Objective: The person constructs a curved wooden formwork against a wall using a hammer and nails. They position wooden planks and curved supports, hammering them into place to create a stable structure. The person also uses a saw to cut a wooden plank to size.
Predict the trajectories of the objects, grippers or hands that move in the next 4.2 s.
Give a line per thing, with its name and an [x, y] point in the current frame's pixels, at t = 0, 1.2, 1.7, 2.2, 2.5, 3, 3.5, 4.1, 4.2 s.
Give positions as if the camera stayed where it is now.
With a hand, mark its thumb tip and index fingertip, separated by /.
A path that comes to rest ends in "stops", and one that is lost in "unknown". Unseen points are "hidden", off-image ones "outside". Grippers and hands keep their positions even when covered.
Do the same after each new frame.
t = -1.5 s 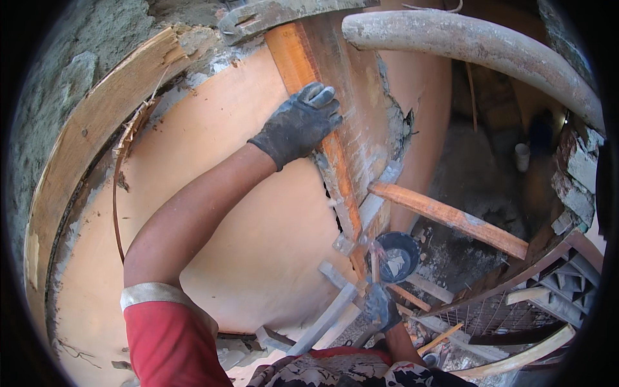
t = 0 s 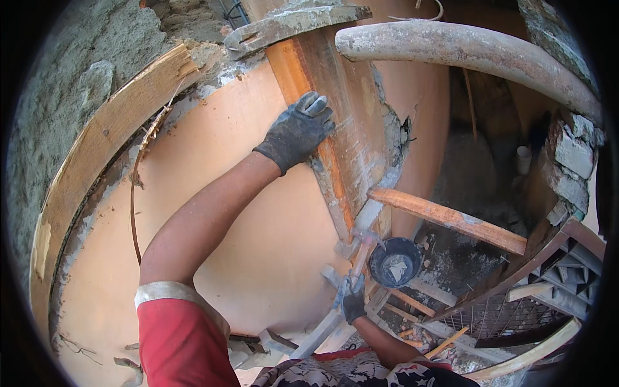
claw hammer with wooden handle: [360, 261] [342, 287] [348, 279] [333, 243] [339, 246] [341, 213] [345, 213] [393, 263] [398, 265]
left hand: [319, 136]/[331, 123] [306, 165]/[311, 124] [315, 169]/[311, 134] [303, 163]/[320, 134] [312, 154]/[326, 131] [322, 145]/[331, 118] [283, 51]/[259, 26] [275, 57]/[259, 20] [274, 59]/[260, 21]
right hand: [348, 279]/[357, 272] [365, 297]/[360, 278] [364, 288]/[362, 273] [352, 257]/[350, 239] [356, 258]/[352, 242] [339, 250]/[339, 236] [341, 247]/[336, 235] [378, 269]/[378, 263] [384, 271]/[384, 265]

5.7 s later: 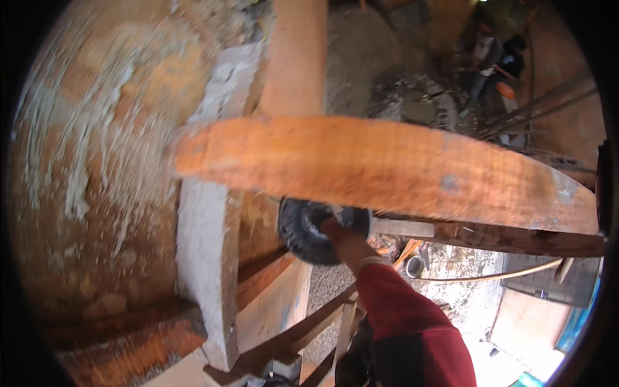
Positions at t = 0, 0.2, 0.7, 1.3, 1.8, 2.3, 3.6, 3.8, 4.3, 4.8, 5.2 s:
claw hammer with wooden handle: hidden hidden outside outside outside outside [277, 356] [352, 378] [262, 364] [479, 366] [370, 348]
metal nail: hidden hidden hidden hidden [316, 374] outside hidden hidden hidden outside outside
left hand: [263, 364]/[283, 363] [260, 348]/[277, 349] [263, 369]/[276, 366] [277, 384]/[283, 375] outside outside/[304, 376] [159, 302]/[178, 281] [157, 285]/[176, 268] [169, 311]/[178, 279] unknown
right hand: [314, 206]/[314, 200] [314, 209]/[314, 204] [319, 204]/[319, 200] [328, 201]/[328, 198] [336, 385]/[327, 375] outside [271, 365]/[258, 359] [316, 381]/[293, 372] [256, 377]/[240, 361] outside outside/[331, 377]

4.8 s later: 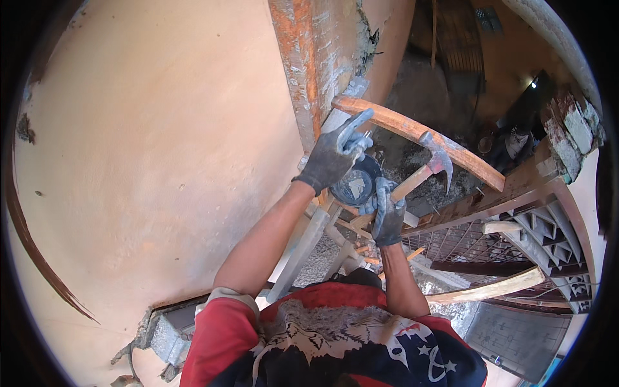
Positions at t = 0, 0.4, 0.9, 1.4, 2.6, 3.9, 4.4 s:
claw hammer with wooden handle: [414, 180] [372, 195] [372, 202] [386, 204] [382, 200] [367, 148] [387, 174]
metal nail: [360, 140] [344, 212] [345, 216] hidden hidden hidden [338, 189]
left hand: [362, 147]/[368, 116] [343, 216]/[340, 187] [349, 226]/[348, 205] [335, 174]/[339, 163] [327, 178]/[331, 159] [326, 165]/[336, 161] [333, 200]/[336, 191]
right hand: [380, 186]/[377, 185] [351, 221]/[349, 212] [358, 222]/[354, 219] [371, 225]/[370, 218] [346, 197]/[346, 192] [356, 174]/[358, 165] [383, 193]/[381, 173]

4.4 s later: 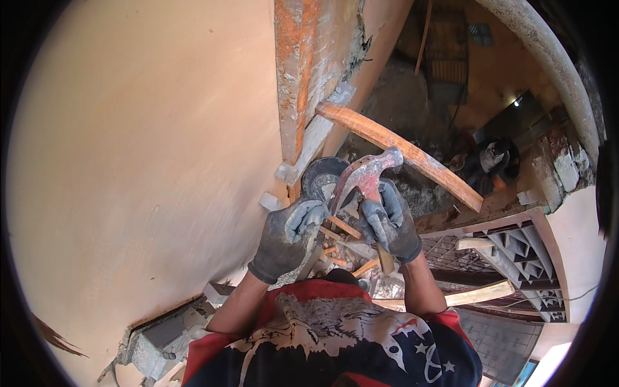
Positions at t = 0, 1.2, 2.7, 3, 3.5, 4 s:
claw hammer with wooden handle: [371, 193] [363, 232] [363, 223] [357, 229] [358, 227] [365, 215]
metal nail: [323, 207] [311, 241] [311, 245] [306, 247] [311, 241] [309, 223]
left hand: [318, 219]/[320, 209] [299, 266]/[298, 246] [296, 261]/[306, 262] [296, 260]/[305, 258] [301, 262]/[305, 246] [297, 233]/[306, 245]
right hand: [366, 213]/[366, 191] [355, 244]/[347, 222] [350, 234]/[342, 212] [347, 234]/[342, 224] [344, 237]/[345, 220] [357, 219]/[362, 207]

